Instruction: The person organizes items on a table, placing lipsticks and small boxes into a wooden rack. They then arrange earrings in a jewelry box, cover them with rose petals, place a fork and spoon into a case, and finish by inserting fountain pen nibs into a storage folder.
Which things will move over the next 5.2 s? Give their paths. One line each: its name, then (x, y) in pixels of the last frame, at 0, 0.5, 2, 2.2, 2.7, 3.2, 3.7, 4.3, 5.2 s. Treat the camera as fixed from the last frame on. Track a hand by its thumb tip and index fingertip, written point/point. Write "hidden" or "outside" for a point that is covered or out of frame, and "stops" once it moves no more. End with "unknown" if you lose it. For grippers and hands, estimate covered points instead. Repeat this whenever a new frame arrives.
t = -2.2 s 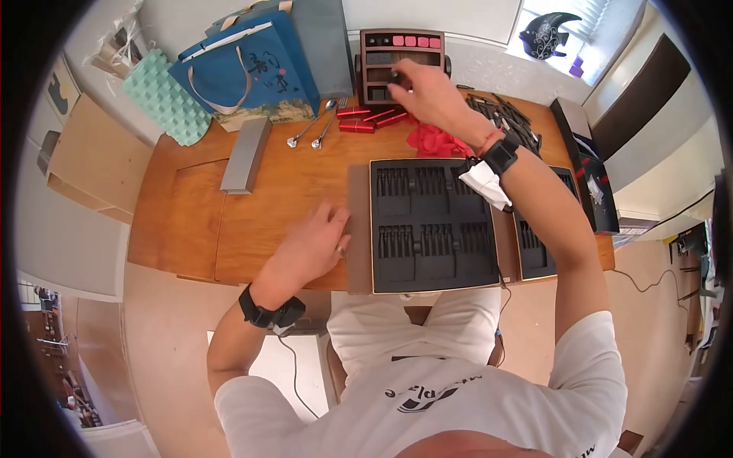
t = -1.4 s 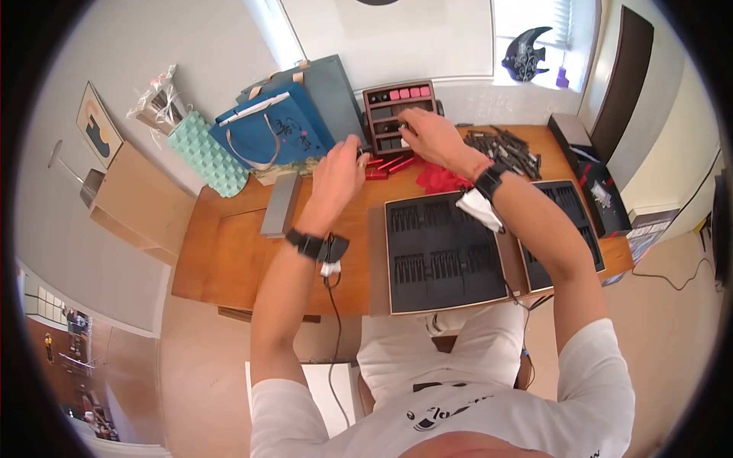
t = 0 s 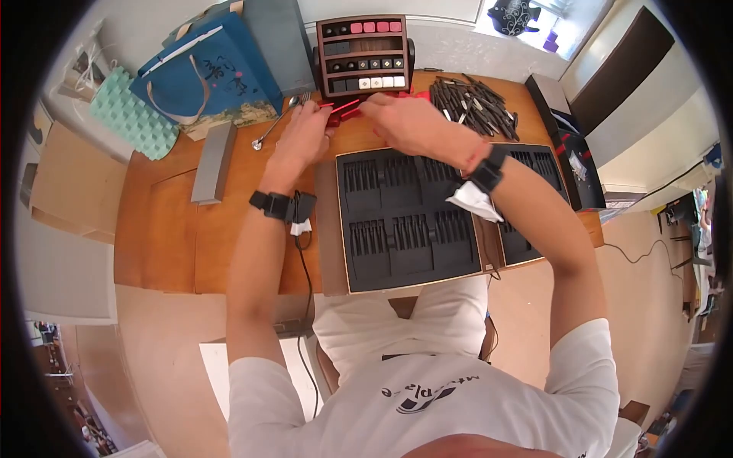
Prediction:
bunch of red lipsticks: (339, 113) (318, 118) (307, 113) (307, 113) (316, 114) (318, 118) (265, 109) (291, 96) (380, 44)
red lipstick: (319, 106) (319, 106) (319, 106) (319, 106) (319, 106) (319, 106) (349, 86) (398, 60) (392, 48)
left hand: (324, 129)/(329, 114) (320, 128)/(315, 116) (313, 117)/(305, 97) (315, 117)/(307, 98) (318, 120)/(311, 105) (327, 128)/(321, 114) (272, 105)/(259, 104) (303, 94)/(290, 87) (386, 50)/(391, 33)
right hand: (380, 125)/(370, 109) (350, 119)/(348, 112) (343, 113)/(335, 103) (339, 112)/(333, 103) (343, 114)/(339, 107) (337, 110)/(331, 106) (311, 112)/(308, 107) (392, 70)/(394, 57) (410, 50)/(408, 37)

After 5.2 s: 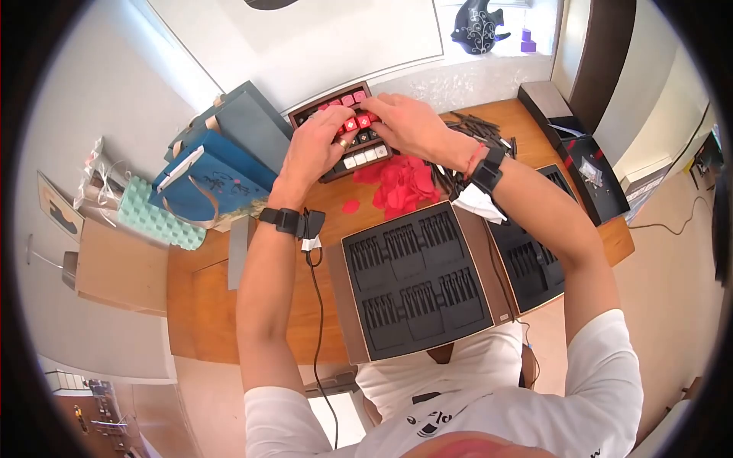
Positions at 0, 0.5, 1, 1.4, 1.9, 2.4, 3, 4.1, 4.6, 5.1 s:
brown storage folder with black slotted trays: (470, 266) (470, 266) (470, 266) (470, 266) (479, 261) (480, 256) (435, 300) (400, 309) (323, 330) (260, 328)
left hand: (353, 130)/(352, 112) (350, 125)/(349, 109) (351, 127)/(348, 108) (352, 131)/(343, 107) (337, 156)/(328, 148) (350, 331)/(340, 343) (311, 373)/(323, 376) (437, 379)/(463, 366) (366, 392)/(376, 384) (300, 378)/(291, 372)
right hand: (375, 123)/(369, 109) (389, 131)/(381, 115) (512, 190)/(510, 164) (599, 267)/(603, 257) (602, 265)/(612, 253) (592, 256)/(599, 238) (560, 313)/(564, 285) (485, 339)/(504, 304) (507, 257)/(514, 235) (495, 231)/(504, 222)

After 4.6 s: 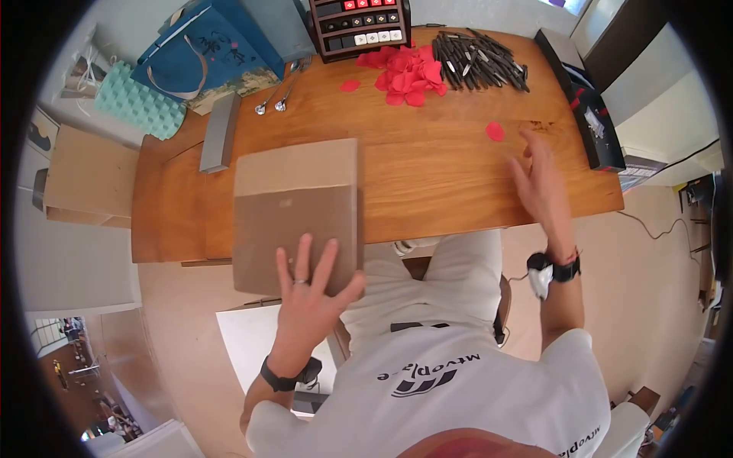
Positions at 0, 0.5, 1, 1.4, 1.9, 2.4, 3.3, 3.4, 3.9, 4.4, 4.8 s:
brown storage folder with black slotted trays: (298, 215) (226, 214) (217, 213) stops
red rose petal: (495, 132) (494, 123) (441, 96) hidden hidden hidden hidden hidden hidden hidden hidden
black box lid with red ribbon: (598, 129) (598, 129) (598, 129) (598, 129) (598, 129) (599, 127) (602, 130) (599, 135) (526, 159) (440, 168) (443, 168)
small clear zip bag: (594, 124) (594, 124) (594, 124) (594, 124) (594, 124) (594, 124) (556, 137) (551, 139) (515, 153) (403, 159) (406, 159)
cluster of small rose-gold earrings: hidden hidden hidden hidden hidden hidden hidden hidden (535, 148) (424, 156) (423, 155)
left hand: (341, 291)/(355, 279) (264, 272)/(256, 263) (241, 248)/(226, 227) (211, 104)/(199, 90) (353, 37)/(345, 30) (376, 81)/(376, 66) (340, 87)/(332, 73) (342, 86)/(334, 73) (362, 89)/(357, 77) (396, 128)/(390, 125) (395, 131)/(393, 129)
right hand: (514, 158)/(522, 139) (502, 132)/(511, 127) (447, 98)/(449, 93) (426, 80)/(425, 63) (449, 73)/(459, 66) (588, 116)/(600, 119) (581, 110)/(586, 119) (579, 120)/(584, 125) (517, 196)/(516, 190) (535, 84)/(534, 78) (567, 88)/(574, 95)

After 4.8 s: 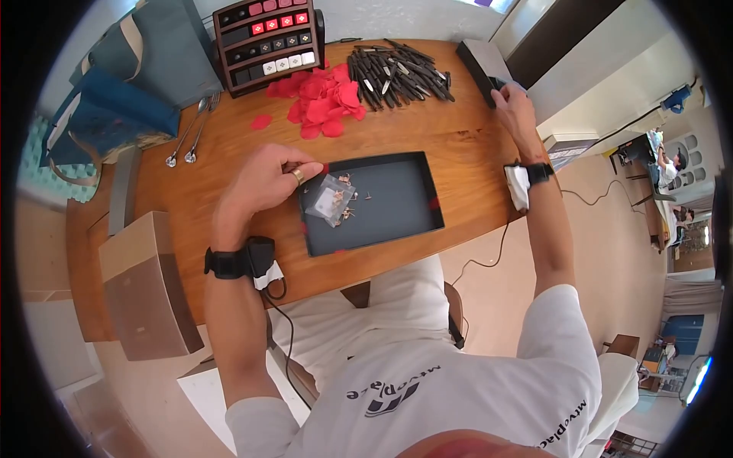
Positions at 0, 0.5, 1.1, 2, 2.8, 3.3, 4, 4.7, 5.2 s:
black box lid with red ribbon: (371, 203) (391, 215) (334, 149) (328, 131) stops
black jewelry box: (487, 72) (507, 119) (361, 252) (352, 208) stops
gray earring display insert: (486, 58) (493, 95) (341, 261) (326, 218) (326, 220) (327, 216) (300, 179) (308, 177) (260, 146)
blue card in clear plastic sleeve: (498, 84) (550, 152) (429, 234) (414, 186) (352, 106) (363, 107) (371, 97) (349, 210) (328, 210)
small clear zip bag: (330, 199) (354, 213) (295, 159) (299, 137) stops
cluster of small rose-gold earrings: (349, 197) (381, 218) (315, 158) (323, 142) stops
left hand: (315, 171)/(312, 168) (339, 183)/(338, 182) (272, 137)/(269, 135) (314, 188)/(298, 175) (307, 208)/(270, 192) (312, 214)/(276, 192) (262, 156)/(248, 147) (270, 136)/(263, 129) (210, 127)/(206, 119)
right hand: (495, 91)/(502, 96) (540, 170)/(539, 172) (446, 270)/(438, 262) (428, 194)/(431, 214) (384, 96)/(374, 105) (392, 101)/(382, 113) (398, 96)/(387, 102) (383, 126)/(385, 118) (359, 210)/(348, 199)

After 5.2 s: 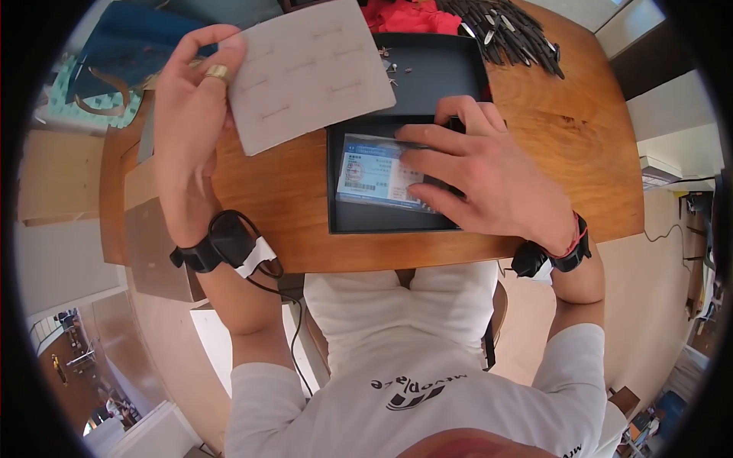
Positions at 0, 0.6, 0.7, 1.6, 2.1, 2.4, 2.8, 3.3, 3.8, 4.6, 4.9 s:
gray earring display insert: (309, 73) (389, 168) (389, 167) (405, 175) (407, 175) (391, 174) stops
small clear zip bag: (364, 68) (364, 68) (364, 68) (364, 68) (364, 68) (364, 68) (358, 72) (360, 54) (420, 41) (442, 85) (423, 92)
left hand: (238, 43)/(238, 36) (350, 130)/(343, 102) (352, 131)/(347, 102) (398, 218)/(431, 141) (412, 205)/(422, 123) (391, 137)/(385, 82) (341, 78)/(322, 61) (345, 78)/(332, 69) (384, 76)/(376, 52) (330, 70)/(323, 49) (339, 73)/(331, 56)
right hand: (429, 182)/(418, 164) (492, 102)/(475, 97) (491, 103)/(475, 96) (455, 146)/(452, 130) (446, 187)/(447, 156) (446, 164)/(455, 136) (446, 83)/(451, 76) (449, 61)/(455, 57) (452, 58)/(455, 53) (456, 65)/(452, 55) (394, 63)/(408, 61)

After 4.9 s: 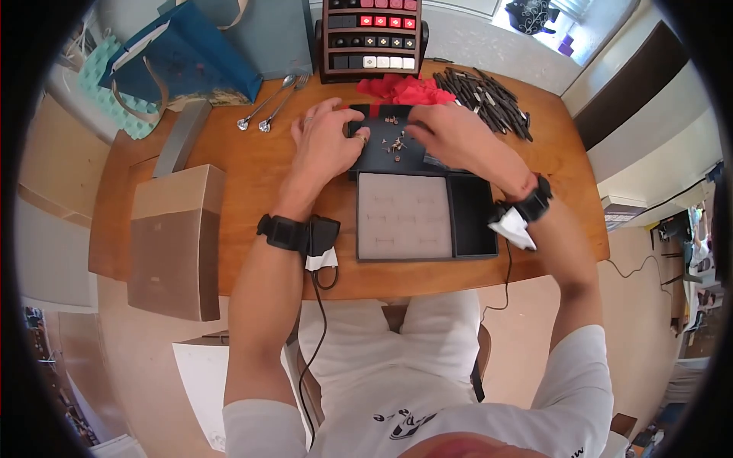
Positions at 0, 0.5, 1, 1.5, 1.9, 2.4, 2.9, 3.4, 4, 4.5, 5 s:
black box lid with red ribbon: (408, 140) (408, 140) (412, 137) (412, 136) (410, 117) (446, 102) (479, 131) (436, 117) (429, 137) stops
small clear zip bag: (436, 159) (436, 159) (436, 159) (436, 159) (481, 123) (514, 125) (548, 182) (499, 121) (469, 115) (460, 134) (460, 134)
cluster of small rose-gold earrings: (395, 144) (395, 144) (395, 144) (395, 144) (399, 121) (403, 155) (401, 193) (400, 210) stops
left hand: (363, 134)/(357, 119) (362, 136)/(358, 125) (360, 140)/(359, 135) (348, 118)/(338, 112) (348, 112)/(339, 100) (361, 123)/(351, 81) (320, 128)/(300, 107) (370, 103)/(346, 77) (371, 133)/(378, 113) (371, 122)/(373, 116) (401, 161)/(403, 157)
right hand: (410, 130)/(419, 130) (383, 119)/(404, 120) (393, 121)/(410, 121) (422, 136)/(453, 134) (481, 114)/(484, 111) (517, 118)/(522, 111) (538, 174)/(540, 159) (513, 111)/(514, 106) (482, 119)/(480, 113) (500, 131)/(488, 113) (435, 208)/(431, 197)

